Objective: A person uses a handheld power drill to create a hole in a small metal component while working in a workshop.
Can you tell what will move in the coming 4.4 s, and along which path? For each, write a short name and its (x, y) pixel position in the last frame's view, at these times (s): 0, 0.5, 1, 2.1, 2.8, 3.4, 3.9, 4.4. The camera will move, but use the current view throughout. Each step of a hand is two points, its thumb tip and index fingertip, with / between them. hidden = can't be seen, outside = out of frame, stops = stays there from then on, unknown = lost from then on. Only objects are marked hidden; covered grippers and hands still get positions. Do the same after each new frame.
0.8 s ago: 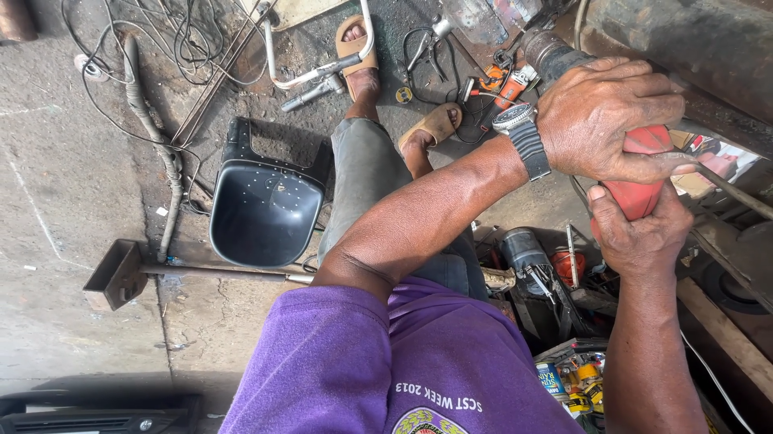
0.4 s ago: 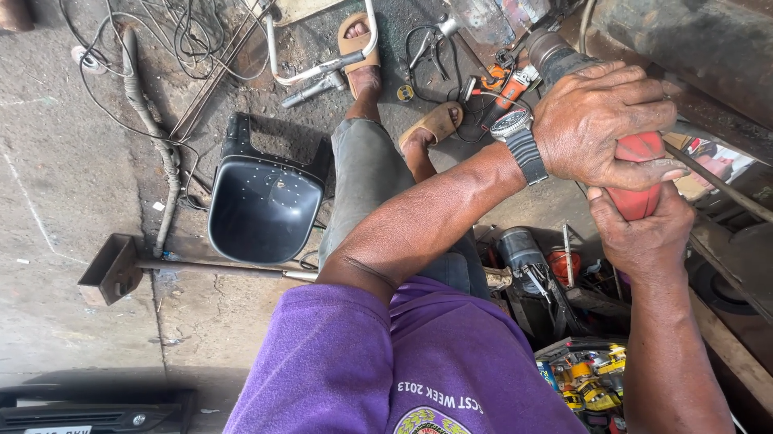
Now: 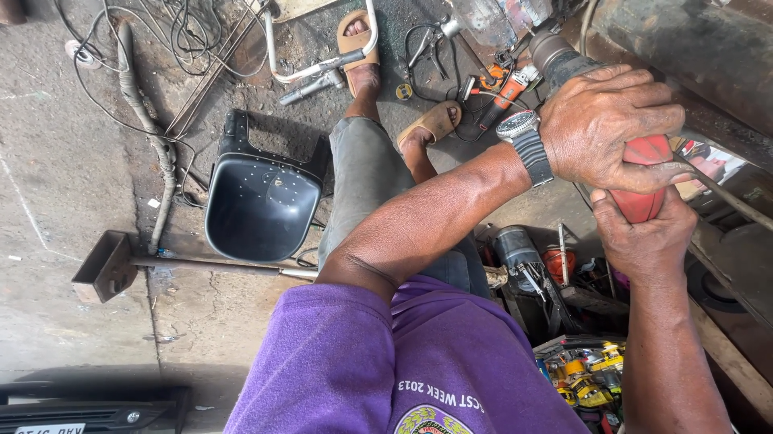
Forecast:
red and gray power drill: (608, 129) (615, 128) (616, 129) (621, 125) (616, 127) (615, 127) (610, 130) (632, 117)
left hand: (685, 176)/(667, 127) (700, 166)/(681, 121) (704, 165)/(680, 125) (705, 169)/(684, 127) (706, 165)/(683, 123) (697, 167)/(676, 122) (687, 176)/(669, 130) (737, 149)/(700, 109)
right hand: (602, 192)/(626, 179) (611, 191)/(633, 183) (610, 194)/(638, 176) (611, 195)/(639, 187) (610, 193)/(639, 183) (609, 189)/(636, 182) (605, 192)/(629, 196) (630, 182)/(657, 173)

